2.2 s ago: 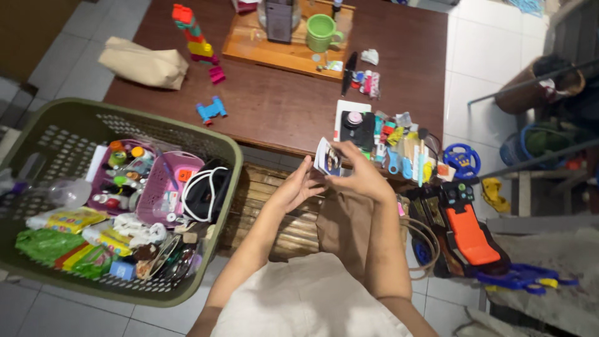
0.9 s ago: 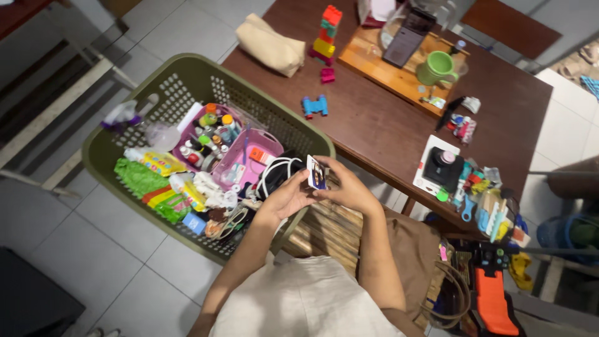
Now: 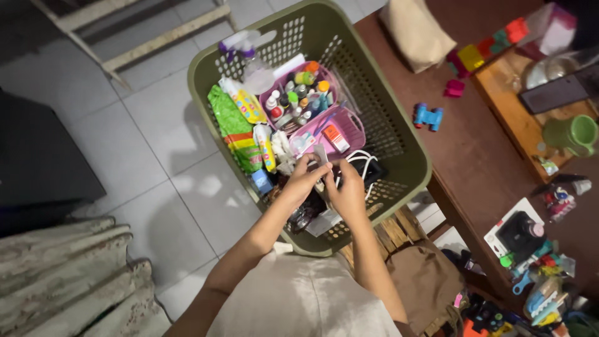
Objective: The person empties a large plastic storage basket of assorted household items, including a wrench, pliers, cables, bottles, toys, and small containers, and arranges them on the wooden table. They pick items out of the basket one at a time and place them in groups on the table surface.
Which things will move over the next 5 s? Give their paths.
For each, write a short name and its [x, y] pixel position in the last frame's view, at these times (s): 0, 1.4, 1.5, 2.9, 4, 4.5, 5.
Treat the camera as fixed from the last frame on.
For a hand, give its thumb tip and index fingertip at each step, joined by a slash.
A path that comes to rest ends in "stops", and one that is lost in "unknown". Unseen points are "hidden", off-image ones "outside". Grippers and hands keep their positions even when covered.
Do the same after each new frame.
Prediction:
small white and purple card pack: [321, 157] [354, 121] [354, 122] [344, 124] stops
bunch of makeup brush, slim tools and packets: [548, 301] [548, 301] [548, 301] [548, 301] [548, 301] [548, 301] [555, 324]
left hand: [328, 165]/[322, 160] [262, 155]/[277, 150] [261, 155]/[277, 151] [242, 147]/[258, 136] [446, 240]/[456, 241] [451, 253]/[461, 253] [485, 278]/[493, 282]
right hand: [328, 171]/[333, 165] [352, 125]/[353, 123] [351, 126]/[353, 124] [395, 202]/[391, 195] outside outside outside

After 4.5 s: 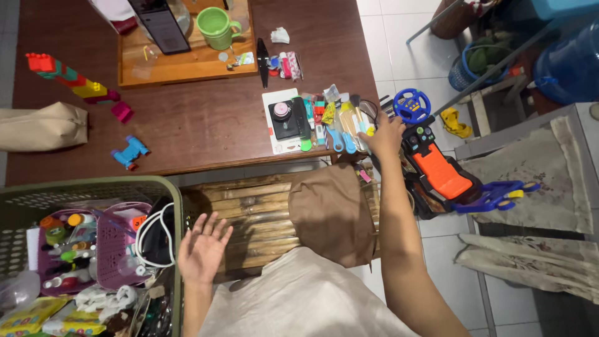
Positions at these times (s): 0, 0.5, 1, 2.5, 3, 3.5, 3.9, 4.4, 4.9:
bunch of makeup brush, slim tools and packets: [363, 123] [370, 116] [377, 112] [251, 170] [233, 191] [174, 227] [124, 245] [52, 258] [86, 251]
left hand: [189, 232]/[204, 216] [229, 208]/[245, 196] [298, 174]/[308, 171] [249, 174]/[257, 166] [223, 200]/[229, 198] [152, 236]/[163, 234] [87, 260]/[102, 259] outside/[6, 283] [35, 272]/[55, 263]
right hand: [360, 136]/[381, 114] [365, 128]/[379, 115] [376, 121]/[387, 114] [257, 182]/[258, 170] [218, 216]/[224, 199] [146, 254]/[146, 226] [102, 279]/[100, 255] [89, 300]/[86, 297] [43, 269]/[45, 267]

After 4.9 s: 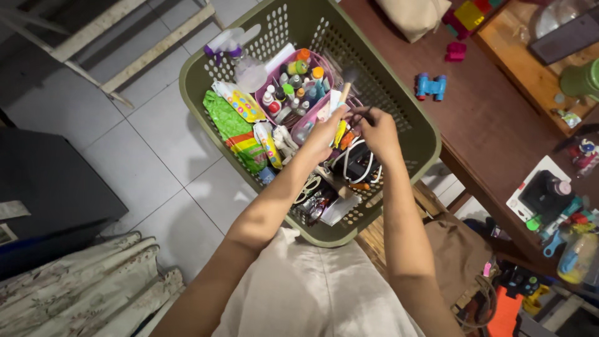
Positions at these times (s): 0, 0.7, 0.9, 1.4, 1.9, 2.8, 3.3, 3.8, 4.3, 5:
bunch of makeup brush, slim tools and packets: [338, 112] [323, 101] [323, 110] [335, 124] [337, 129] [344, 117] [339, 127] stops
left hand: [343, 108]/[353, 116] [332, 99]/[333, 99] [332, 110]/[330, 102] [326, 116]/[326, 112] [326, 116]/[331, 106] [357, 112]/[357, 104] [398, 161]/[398, 154] [435, 194]/[439, 188] [469, 227]/[470, 222] [478, 236]/[477, 230]
right hand: [358, 117]/[354, 114] [366, 109]/[367, 99] [382, 135]/[380, 129] [393, 160]/[390, 155] [391, 162]/[388, 158] [421, 169]/[418, 163] [468, 207]/[463, 199] [541, 269]/[538, 261] [572, 280]/outside outside

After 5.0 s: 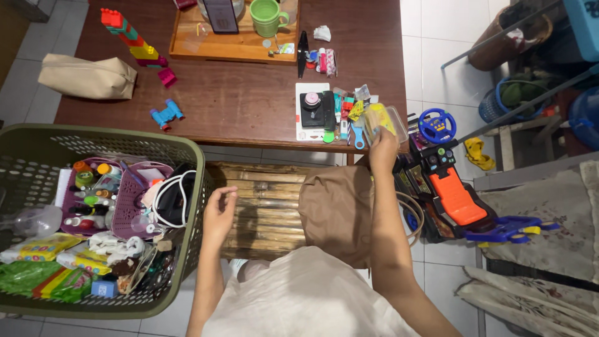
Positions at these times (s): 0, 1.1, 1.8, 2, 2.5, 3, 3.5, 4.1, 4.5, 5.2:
clear packet of wooden sticks: [373, 122] [237, 186] [185, 196] [174, 203] [137, 225] [155, 199] hidden hidden hidden hidden
small light blue plastic tool: [376, 135] hidden [205, 194] [170, 197] [158, 225] [165, 204] hidden hidden hidden hidden
left hand: [235, 194]/[236, 189] [232, 184]/[252, 183] [169, 207]/[177, 196] [159, 214]/[167, 204] [129, 230]/[135, 221] [153, 212]/[149, 209] [164, 205]/[164, 204] [131, 193]/[129, 190] [144, 205]/[149, 199] [206, 196]/[212, 192]
right hand: [378, 135]/[380, 127] [256, 206]/[240, 191] [190, 206]/[174, 194] [147, 209]/[139, 202] [112, 253]/[99, 244] [154, 210]/[150, 201] [176, 199]/[174, 192] [167, 199]/[165, 189] [194, 194]/[191, 185] [345, 162]/[352, 151]

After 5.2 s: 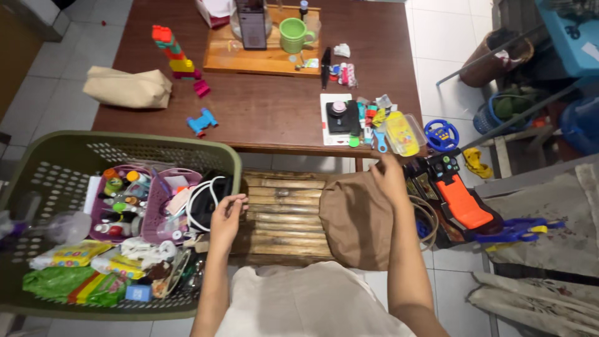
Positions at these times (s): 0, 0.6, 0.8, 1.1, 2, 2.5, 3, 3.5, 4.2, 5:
small yellow patterned bundle: [379, 117] hidden hidden hidden hidden [364, 118] [287, 191] [228, 211] [173, 245] [175, 236]
small silvery white sachet: [384, 101] hidden hidden hidden hidden [353, 111] [275, 190] [207, 218] [137, 244] [133, 239]
small dark tool with pale flat tip: hidden hidden hidden hidden [387, 80] [366, 96] [271, 172] [191, 207] [170, 189] hidden
left hand: [239, 202]/[243, 198] [253, 226]/[255, 222] [250, 231]/[253, 227] [248, 234]/[251, 230] [253, 230]/[256, 226] [298, 184]/[302, 180] [267, 186]/[275, 177] [200, 213]/[199, 207] [127, 248]/[127, 241] [119, 241]/[121, 237]
right hand: [371, 165]/[376, 154] [378, 133]/[369, 94] [378, 128]/[366, 94] [375, 118]/[369, 98] [386, 92]/[393, 75] [365, 107]/[359, 95] [275, 188]/[269, 173] [197, 220]/[191, 205] [167, 196]/[176, 198] [116, 221]/[113, 217]

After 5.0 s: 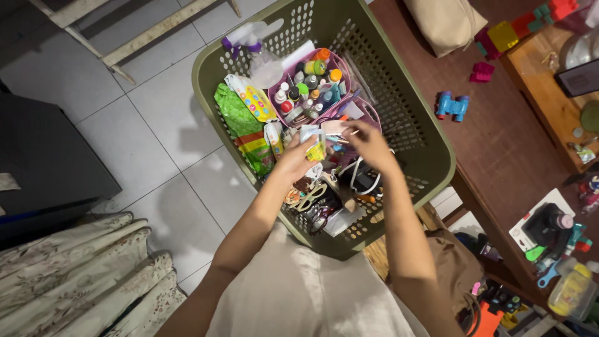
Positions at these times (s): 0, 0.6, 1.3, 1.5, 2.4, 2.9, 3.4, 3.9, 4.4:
small yellow patterned bundle: [316, 152] [324, 145] [348, 131] stops
small silvery white sachet: [310, 135] [299, 135] [308, 128] [327, 133] hidden hidden hidden hidden hidden
clear plastic case with yellow insert: [574, 293] [574, 293] [574, 293] [574, 293] [574, 293] [574, 293] [574, 293] [565, 309] [546, 299]
left hand: [314, 137]/[313, 131] [298, 135]/[296, 128] [311, 134]/[313, 127] [331, 135]/[331, 130] [354, 133]/[352, 122] [362, 144]/[367, 141] [386, 183]/[392, 180] [413, 212]/[417, 207] [438, 242]/[441, 236]
right hand: [344, 134]/[342, 125] [320, 152]/[325, 136] [382, 139]/[383, 134] [395, 150]/[396, 143] [422, 189]/[421, 182] [430, 191]/[429, 182] [492, 245]/[492, 236] [575, 333]/outside outside

